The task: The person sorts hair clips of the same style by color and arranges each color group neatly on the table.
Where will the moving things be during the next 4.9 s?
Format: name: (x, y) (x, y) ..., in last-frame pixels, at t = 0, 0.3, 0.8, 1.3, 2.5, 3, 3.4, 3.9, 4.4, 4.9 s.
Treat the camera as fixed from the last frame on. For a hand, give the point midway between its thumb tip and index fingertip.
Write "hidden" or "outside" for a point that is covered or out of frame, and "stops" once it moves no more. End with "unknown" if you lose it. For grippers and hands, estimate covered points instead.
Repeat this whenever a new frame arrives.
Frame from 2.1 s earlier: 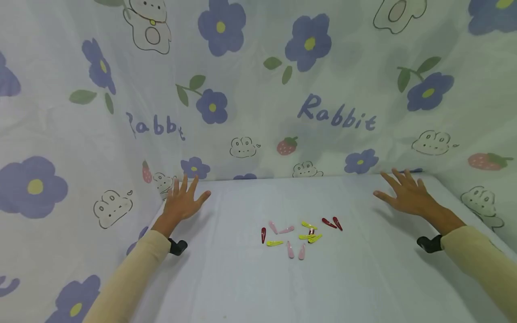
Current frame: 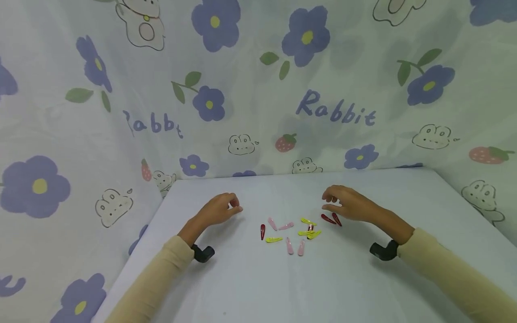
red hair clip: (263, 231) (263, 231) (263, 231) (263, 233) (263, 232) (257, 220) (243, 210) stops
red hair clip: (310, 231) (310, 231) (310, 231) (310, 230) (309, 231) (312, 217) (305, 208) (291, 198) (284, 197) (273, 195)
left hand: (234, 211) (242, 216) (256, 226) (259, 230) (259, 229) (254, 215) (241, 206) stops
right hand: (321, 207) (311, 219) (306, 228) (308, 230) (311, 230) (310, 217) (300, 204) (284, 195) (276, 195) (264, 194)

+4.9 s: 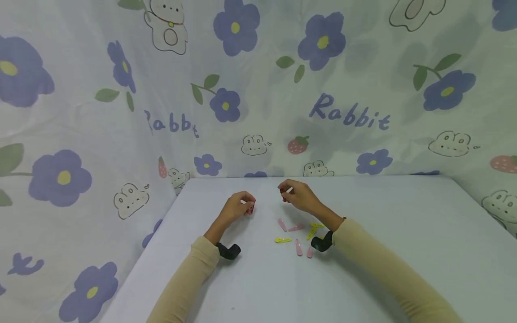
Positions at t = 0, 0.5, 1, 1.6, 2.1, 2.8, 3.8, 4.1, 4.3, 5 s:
red hair clip: (284, 196) (270, 198) (261, 201) (261, 204) (261, 205) (260, 206) (256, 206) stops
right hand: (275, 194) (263, 200) (253, 205) (251, 208) (253, 208) (254, 210) (249, 212) stops

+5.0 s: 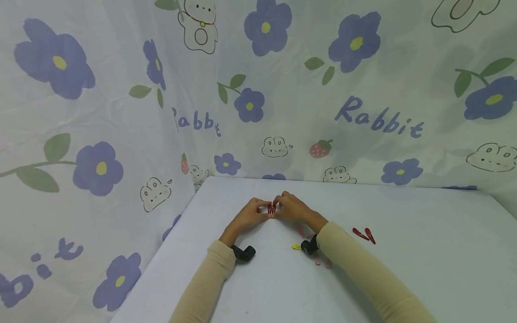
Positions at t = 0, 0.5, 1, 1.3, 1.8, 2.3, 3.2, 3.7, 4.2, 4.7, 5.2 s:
right hand: (267, 213) (267, 211) (280, 206) (303, 206) (347, 216) (371, 224) (367, 234) (370, 235) (370, 234) (370, 233) (371, 228)

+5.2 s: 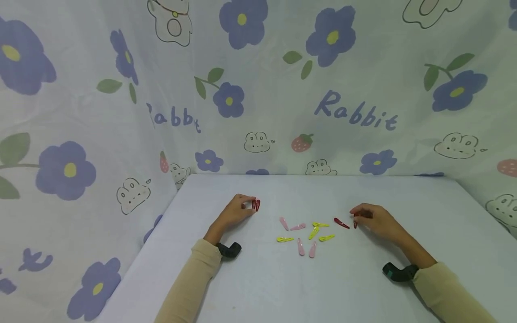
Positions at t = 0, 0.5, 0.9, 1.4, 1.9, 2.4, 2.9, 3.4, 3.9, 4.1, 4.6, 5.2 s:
red hair clip: (355, 223) (357, 214) (363, 203) (350, 193) (335, 193) (315, 193) (292, 196) (271, 196) (261, 202) stops
right hand: (350, 218) (354, 209) (360, 198) (345, 194) (328, 196) (308, 195) (283, 198) (263, 198) (255, 205) stops

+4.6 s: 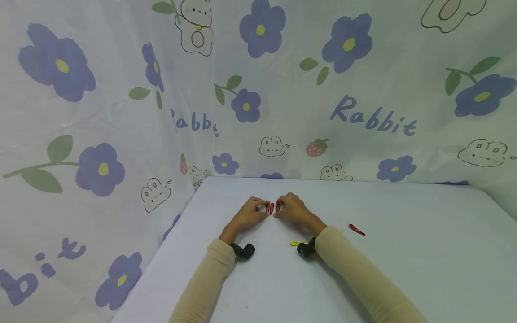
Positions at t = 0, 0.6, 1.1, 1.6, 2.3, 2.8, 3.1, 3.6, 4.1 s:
right hand: (270, 211) (269, 211) (269, 211) (269, 211) (268, 208) (280, 205) (295, 204) (325, 209) (349, 220)

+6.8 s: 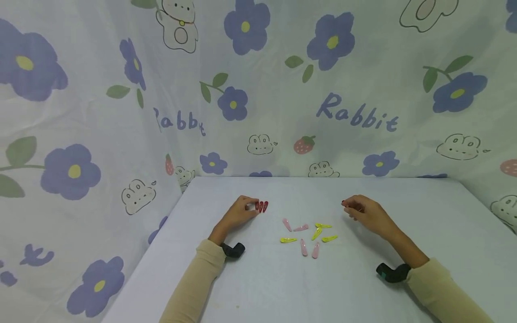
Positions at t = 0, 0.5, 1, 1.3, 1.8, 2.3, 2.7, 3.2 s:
red hair clip: (346, 205) (341, 205) (334, 204) (329, 204) (316, 203) (298, 204) (283, 200) (269, 203)
right hand: (343, 210) (335, 208) (328, 207) (323, 207) (310, 205) (292, 208) (276, 203) (261, 205)

